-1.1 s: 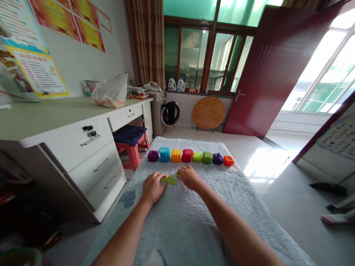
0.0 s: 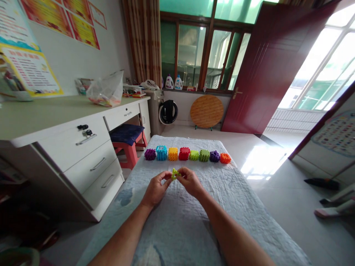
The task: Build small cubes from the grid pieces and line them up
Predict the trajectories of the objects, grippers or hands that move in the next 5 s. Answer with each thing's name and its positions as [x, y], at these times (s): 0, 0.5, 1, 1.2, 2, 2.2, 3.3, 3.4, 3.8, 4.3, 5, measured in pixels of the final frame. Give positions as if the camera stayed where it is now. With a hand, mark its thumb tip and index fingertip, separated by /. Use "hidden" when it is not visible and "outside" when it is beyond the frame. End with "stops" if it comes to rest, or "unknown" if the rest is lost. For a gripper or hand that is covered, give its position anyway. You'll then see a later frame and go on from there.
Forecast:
lime triangular grid pieces: [174, 174] [190, 176] [187, 177] [188, 177] [188, 176] [188, 177] [190, 180] [189, 180] [189, 181] [190, 185] [180, 182]
left hand: [174, 179]/[174, 175] [169, 180]/[172, 176] [169, 181]/[172, 176] [168, 180]/[171, 176] [168, 180]/[170, 177] [168, 180]/[170, 177] [168, 180]/[170, 177] [168, 180]/[170, 177] [168, 180]/[170, 177] [169, 181]/[171, 178] [180, 184]/[180, 186]
right hand: [176, 177]/[176, 177] [196, 169]/[193, 163] [191, 171]/[186, 166] [188, 173]/[188, 164] [184, 183]/[187, 172] [185, 183]/[187, 174] [194, 183]/[194, 176] [194, 183]/[194, 176] [196, 182]/[195, 179] [197, 185]/[194, 182] [182, 185]/[182, 182]

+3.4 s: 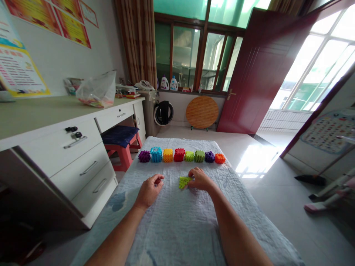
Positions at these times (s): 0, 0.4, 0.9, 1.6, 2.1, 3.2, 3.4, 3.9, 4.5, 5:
lime triangular grid pieces: [184, 182] [184, 182] [185, 186] [175, 184] [169, 178] [176, 174] [174, 177] [172, 179] [177, 171] [189, 154]
left hand: [162, 182]/[164, 179] [163, 182]/[164, 179] [163, 184]/[166, 180] [175, 186]/[175, 188] [169, 180]/[171, 179] [170, 180]/[170, 173] [170, 178]/[168, 177] [169, 178]/[168, 178] [169, 174]/[168, 171] [169, 177]/[168, 172]
right hand: [189, 184]/[189, 178] [191, 184]/[190, 180] [192, 186]/[189, 183] [176, 187]/[177, 184] [175, 185]/[175, 185] [181, 183]/[183, 183] [179, 186]/[181, 187] [177, 187]/[178, 187] [179, 177]/[181, 178] [189, 156]/[190, 157]

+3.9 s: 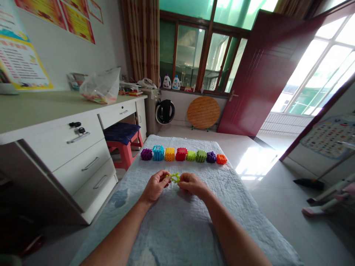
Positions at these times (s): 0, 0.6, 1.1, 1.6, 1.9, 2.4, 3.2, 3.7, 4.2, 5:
purple grid piece stack: [146, 154] [146, 154] [146, 154] [146, 154] [146, 154] [146, 154] [146, 154] [146, 154] [149, 152] [165, 171]
lime triangular grid pieces: [174, 178] [179, 170] [191, 154] [191, 154] [191, 155] [191, 154] hidden hidden hidden hidden
left hand: [172, 177]/[171, 176] [172, 173]/[171, 170] [171, 176]/[171, 171] [172, 177]/[172, 171] [172, 177]/[172, 172] [172, 178]/[172, 173] [172, 180]/[172, 177] [163, 169]/[163, 160] [149, 161]/[150, 145] [160, 165]/[159, 160]
right hand: [179, 186]/[180, 186] [182, 176]/[183, 177] [191, 156]/[192, 157] [190, 157]/[191, 157] [190, 160]/[190, 157] [190, 157]/[190, 159] [229, 162]/[229, 161] [226, 164]/[227, 162] [224, 166]/[225, 162] [224, 166]/[223, 163]

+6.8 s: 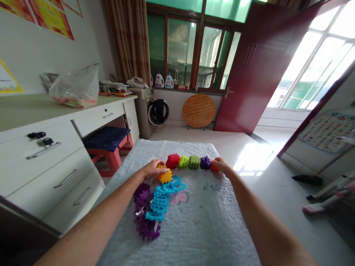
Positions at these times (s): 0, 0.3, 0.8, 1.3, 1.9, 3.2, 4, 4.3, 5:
yellow grid piece stack: [164, 174] [167, 180] [166, 248] stops
red grid piece stack: [173, 160] [173, 160] [173, 160] [174, 160] [167, 173] [165, 196] [147, 202] [159, 200] [159, 200]
lime grid piece stack: [184, 162] [184, 162] [184, 162] [184, 162] [181, 168] [179, 167] [179, 167] [178, 161] [176, 163]
green grid piece stack: [194, 163] [194, 163] [194, 163] [193, 162] [192, 169] stops
dark violet grid piece stack: [205, 163] [205, 163] [205, 163] [201, 163] [200, 166] [208, 164] [158, 212] [155, 231] [155, 231]
orange grid piece stack: [215, 166] [214, 170] [185, 196] [191, 203] stops
left hand: [168, 170]/[164, 168] [170, 180]/[168, 173] [173, 178]/[172, 177] [176, 171]/[176, 155] [169, 186]/[171, 165] [155, 189]/[157, 183] [161, 203]/[157, 178] [158, 198]/[158, 181] [157, 198]/[159, 185]
right hand: [212, 162]/[213, 164] [212, 168]/[214, 163] [189, 170]/[188, 169] [197, 170]/[199, 155] [199, 171]/[200, 158] [205, 167]/[214, 153] [160, 202]/[155, 182] [173, 168]/[179, 155] [176, 173]/[177, 161]

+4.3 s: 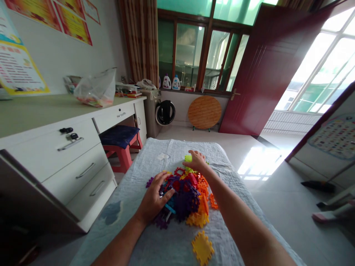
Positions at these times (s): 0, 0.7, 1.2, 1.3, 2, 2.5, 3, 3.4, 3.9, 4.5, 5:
red grid piece stack: [189, 180] [189, 180] [189, 180] [189, 180] [189, 180] [189, 180] [189, 180] [186, 186] [184, 191] [186, 184] [178, 180]
lime grid piece stack: [188, 158] [185, 161] [186, 158] [186, 158] [165, 182] [166, 181] [165, 180] [163, 184] [163, 182] [164, 180] [160, 178]
green grid piece stack: [204, 167] [204, 167] [204, 167] [204, 167] [204, 167] [188, 168] [180, 169] [174, 184] [174, 182] [180, 170] [180, 170]
left hand: [172, 190]/[171, 175] [171, 189]/[172, 179] [170, 188]/[171, 178] [170, 187]/[171, 177] [169, 187]/[164, 171] [169, 188]/[165, 175] [170, 187]/[166, 175] [169, 188]/[165, 175] [170, 198]/[161, 174] [176, 189]/[165, 166] [167, 179]/[158, 163]
right hand: [183, 164]/[188, 153] [185, 170]/[186, 159] [187, 167]/[187, 154] [189, 165]/[187, 153] [188, 169]/[188, 157] [189, 177]/[192, 159] [188, 174]/[185, 166] [178, 196]/[174, 174] [188, 195]/[185, 181] [189, 181]/[189, 171] [185, 186]/[181, 172]

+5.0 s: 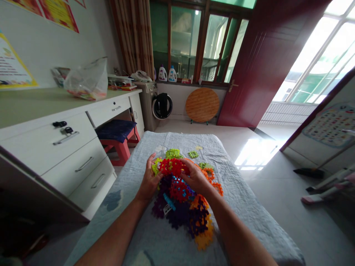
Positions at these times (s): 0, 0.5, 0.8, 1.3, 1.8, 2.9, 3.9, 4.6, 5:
red grid piece stack: [174, 168] [179, 186] [179, 187] [178, 188] [182, 182] [196, 168] [192, 167] [196, 166] [196, 167]
lime grid piece stack: [156, 166] [155, 177] [155, 177] [155, 177] [155, 177] [155, 177] [155, 177] [155, 177] hidden
green grid piece stack: [173, 154] [173, 154] [173, 154] [173, 154] [173, 154] [173, 154] [173, 154] [176, 154] [183, 150]
dark violet grid piece stack: [186, 216] [186, 216] [186, 216] [186, 216] [186, 216] [186, 216] [187, 203] [175, 196] [175, 196]
left hand: [164, 168]/[155, 154] [163, 174]/[158, 162] [168, 180]/[159, 165] [172, 227]/[168, 177] [179, 204]/[177, 172] [188, 178]/[183, 161] [191, 211]/[204, 197] [177, 147]/[173, 145] [184, 155]/[179, 151]
right hand: [181, 174]/[177, 161] [197, 173]/[202, 160] [192, 186]/[196, 164] [189, 182]/[195, 162] [186, 176]/[190, 162] [205, 161]/[204, 154] [204, 165]/[202, 161] [204, 164]/[206, 160] [193, 175]/[201, 159]

